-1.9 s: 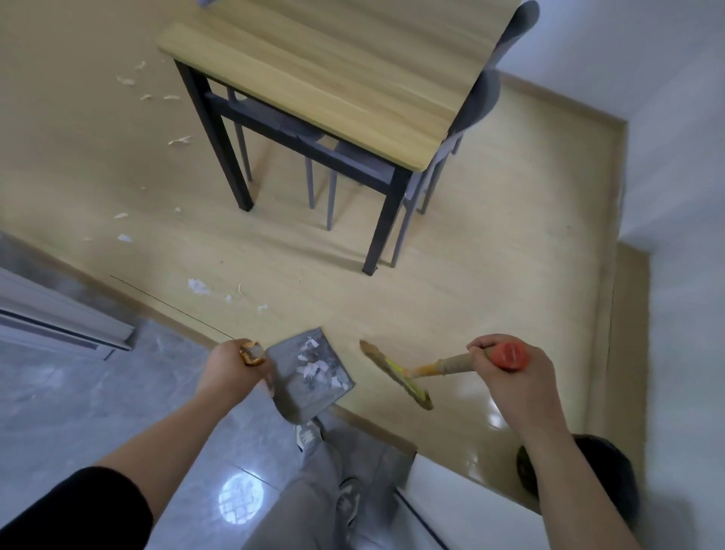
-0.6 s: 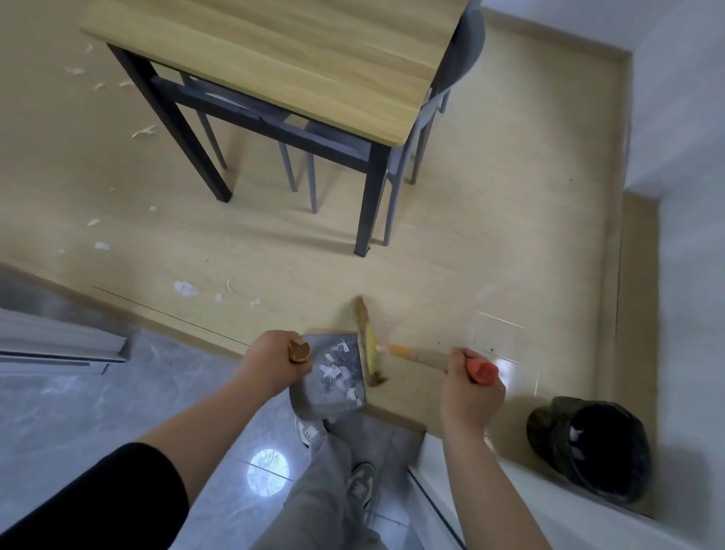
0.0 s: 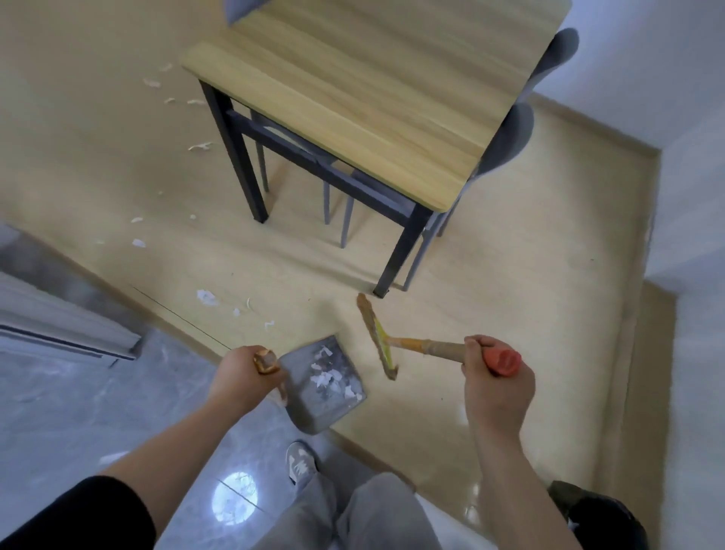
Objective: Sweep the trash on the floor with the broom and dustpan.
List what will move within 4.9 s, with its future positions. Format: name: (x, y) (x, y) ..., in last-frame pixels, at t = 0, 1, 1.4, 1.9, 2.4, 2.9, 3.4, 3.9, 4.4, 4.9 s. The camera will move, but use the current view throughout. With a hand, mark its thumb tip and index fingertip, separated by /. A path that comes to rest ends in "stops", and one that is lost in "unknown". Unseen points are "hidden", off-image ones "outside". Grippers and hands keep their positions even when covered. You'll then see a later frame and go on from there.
yellow broom with red-tipped handle: (412, 345) (268, 207) (229, 245) (225, 256) (179, 171) (155, 182) (185, 182) (171, 147) (174, 114) (134, 98)
gray long-handled dustpan: (318, 383) (239, 317) (214, 316) (200, 328) (194, 280) (187, 258) (187, 263) (180, 250) (147, 209) (72, 194)
pile of white paper scraps: (328, 378) (239, 308) (209, 311) (202, 323) (193, 277) (186, 257) (188, 261) (178, 250) (147, 209) (70, 194)
left hand: (276, 372)/(268, 379) (206, 339)/(211, 348) (189, 331)/(185, 337) (180, 330)/(175, 334) (187, 299)/(192, 307) (170, 276)/(169, 274) (162, 274)/(165, 278) (148, 279)/(149, 283) (112, 241)/(117, 244) (9, 218)/(19, 230)
right hand: (472, 339)/(465, 339) (282, 190)/(278, 189) (254, 240)/(246, 243) (250, 214)/(243, 210) (193, 151)/(187, 147) (173, 176)/(169, 178) (191, 142)/(184, 139) (179, 121)/(177, 118) (183, 78)/(180, 76) (146, 53)/(137, 48)

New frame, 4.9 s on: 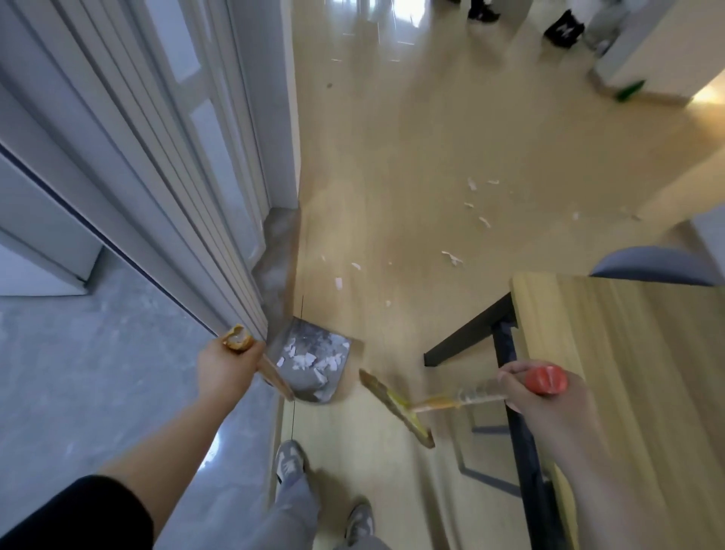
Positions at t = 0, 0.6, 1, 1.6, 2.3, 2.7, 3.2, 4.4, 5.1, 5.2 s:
yellow broom with red-tipped handle: (437, 404) (420, 292) (448, 223) (420, 201) (401, 167) (385, 171) (386, 176) (400, 183) (440, 193) (447, 193)
gray long-handled dustpan: (312, 361) (320, 293) (355, 247) (356, 225) (345, 219) (342, 212) (340, 217) (345, 216) (365, 206) (369, 201)
pile of white paper scraps: (310, 359) (320, 297) (356, 252) (358, 229) (347, 223) (344, 217) (345, 220) (350, 220) (366, 210) (370, 205)
left hand: (256, 348)/(250, 361) (290, 273)/(282, 282) (329, 239)/(325, 247) (339, 220)/(336, 224) (321, 213)/(318, 219) (329, 210)/(325, 208) (331, 213)/(328, 213) (336, 215)/(332, 214) (339, 198)/(334, 205) (338, 189)/(335, 195)
right hand: (497, 382)/(495, 375) (474, 277)/(471, 273) (488, 208)/(485, 212) (443, 202)/(442, 197) (432, 161)/(431, 161) (398, 174)/(394, 168) (424, 162)/(422, 156) (428, 177)/(427, 171) (471, 182)/(470, 177) (482, 181)/(480, 177)

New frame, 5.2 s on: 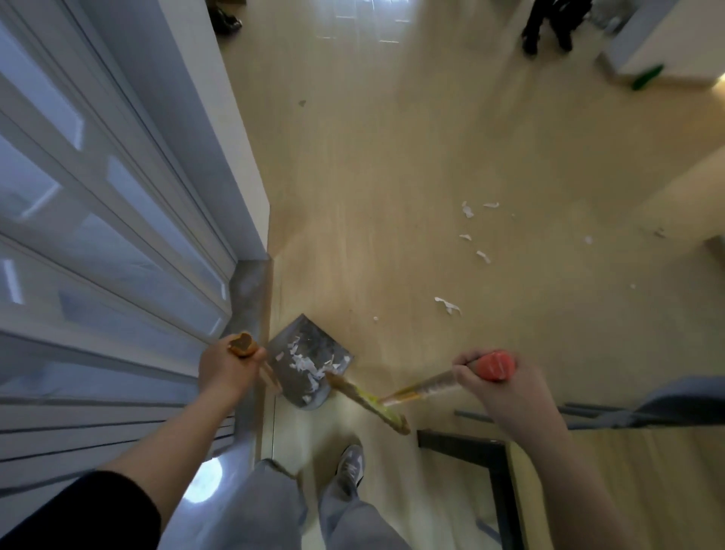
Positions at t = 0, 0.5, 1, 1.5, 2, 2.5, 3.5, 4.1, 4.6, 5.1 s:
yellow broom with red-tipped handle: (404, 396) (416, 357) (395, 296) (422, 250) (391, 207) (389, 192) (540, 204) (513, 167) (508, 118) (517, 93)
gray long-handled dustpan: (307, 361) (303, 299) (303, 251) (344, 215) (346, 201) (347, 179) (462, 176) (470, 168) (460, 127) (471, 89)
pile of white paper scraps: (308, 366) (303, 302) (301, 257) (341, 218) (342, 206) (344, 183) (458, 178) (467, 169) (459, 128) (469, 91)
left hand: (261, 350)/(255, 364) (262, 270)/(254, 284) (284, 224)/(274, 227) (335, 197)/(326, 197) (344, 189)/(339, 188) (345, 161)/(337, 158) (462, 160)/(457, 157) (470, 157)/(464, 149) (456, 110)/(450, 101) (469, 72)/(463, 68)
right hand: (457, 373)/(454, 371) (464, 347)/(463, 346) (448, 295)/(450, 296) (465, 254)/(465, 249) (411, 230)/(411, 218) (413, 212)/(414, 198) (565, 220)/(569, 211) (548, 192)/(554, 183) (538, 129)/(539, 120) (557, 99)/(558, 92)

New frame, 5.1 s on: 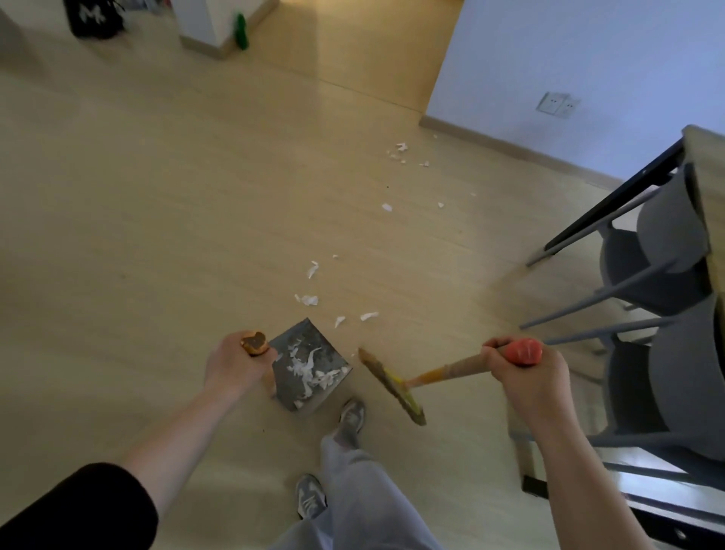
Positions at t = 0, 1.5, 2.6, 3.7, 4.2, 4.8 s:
yellow broom with red-tipped handle: (428, 378) (354, 260) (309, 215) (258, 151) (292, 129) (285, 136)
gray long-handled dustpan: (307, 365) (295, 286) (226, 231) (202, 163) (229, 137) (233, 134)
pile of white paper scraps: (309, 372) (294, 289) (226, 233) (200, 164) (228, 138) (230, 136)
left hand: (273, 349)/(263, 360) (265, 284)/(258, 286) (194, 217)/(186, 218) (187, 149)/(170, 134) (213, 127)/(200, 115) (228, 129)/(219, 119)
right hand: (485, 350)/(484, 349) (396, 269)/(395, 261) (345, 218)/(338, 209) (286, 163)/(279, 148) (318, 135)/(315, 124) (293, 145)/(288, 138)

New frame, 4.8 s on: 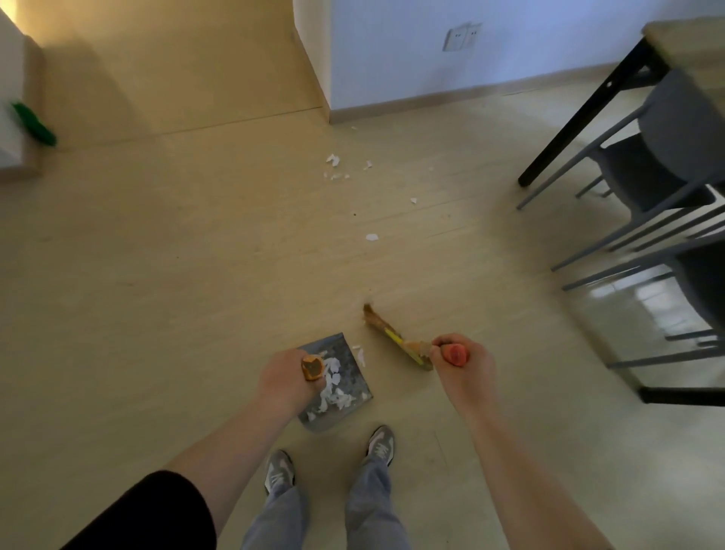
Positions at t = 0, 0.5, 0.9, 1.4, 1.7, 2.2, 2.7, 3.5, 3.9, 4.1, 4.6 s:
yellow broom with red-tipped handle: (415, 346) (405, 371) (412, 398) (480, 387) (513, 353) (463, 230) (437, 156) (474, 67) (480, 46) (481, 35) (466, 56)
gray long-handled dustpan: (333, 382) (328, 388) (331, 391) (354, 391) (376, 362) (350, 263) (329, 172) (367, 116) (369, 109) stops
pile of white paper scraps: (333, 388) (328, 395) (331, 396) (356, 392) (377, 364) (351, 264) (330, 173) (369, 117) (371, 109) stops
left hand: (313, 375)/(304, 380) (311, 379)/(302, 381) (312, 382)/(302, 388) (312, 368)/(297, 378) (327, 345)/(317, 355) (303, 232)/(288, 241) (310, 146)/(296, 142) (345, 111)/(339, 107) (352, 109)/(347, 102) (355, 107)/(351, 108) (358, 104)/(352, 103)
right hand: (436, 353)/(430, 352) (434, 382)/(428, 385) (477, 400)/(476, 401) (538, 369)/(545, 368) (575, 318)/(584, 318) (513, 210)/(515, 200) (495, 145)/(497, 129) (510, 63)/(513, 47) (517, 32)/(517, 25) (510, 22)/(510, 18) (476, 53)/(474, 53)

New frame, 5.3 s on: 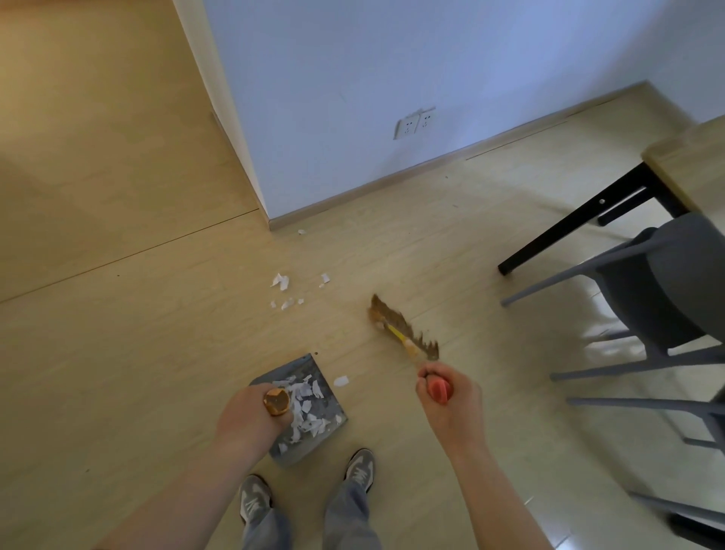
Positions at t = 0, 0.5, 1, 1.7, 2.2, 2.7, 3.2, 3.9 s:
yellow broom with red-tipped handle: (413, 349) (367, 414) (364, 441) (328, 469) (278, 382) (304, 240) (280, 196) (231, 195)
gray long-handled dustpan: (302, 408) (290, 422) (283, 434) (222, 468) (161, 413) (170, 287) (152, 242) (141, 232)
pile of white paper scraps: (304, 409) (293, 426) (284, 438) (225, 466) (164, 410) (172, 286) (155, 242) (141, 232)
left hand: (284, 409)/(280, 416) (276, 417)/(265, 425) (264, 419)/(256, 431) (163, 461)/(160, 464) (109, 393)/(92, 407) (125, 274)/(109, 280) (109, 218)/(102, 224) (119, 221)/(101, 219)
right hand: (421, 386)/(415, 382) (401, 445)/(392, 444) (440, 450)/(437, 448) (407, 442)/(401, 445) (345, 368)/(337, 364) (352, 234)/(346, 224) (315, 186)/(311, 180) (249, 197)/(236, 196)

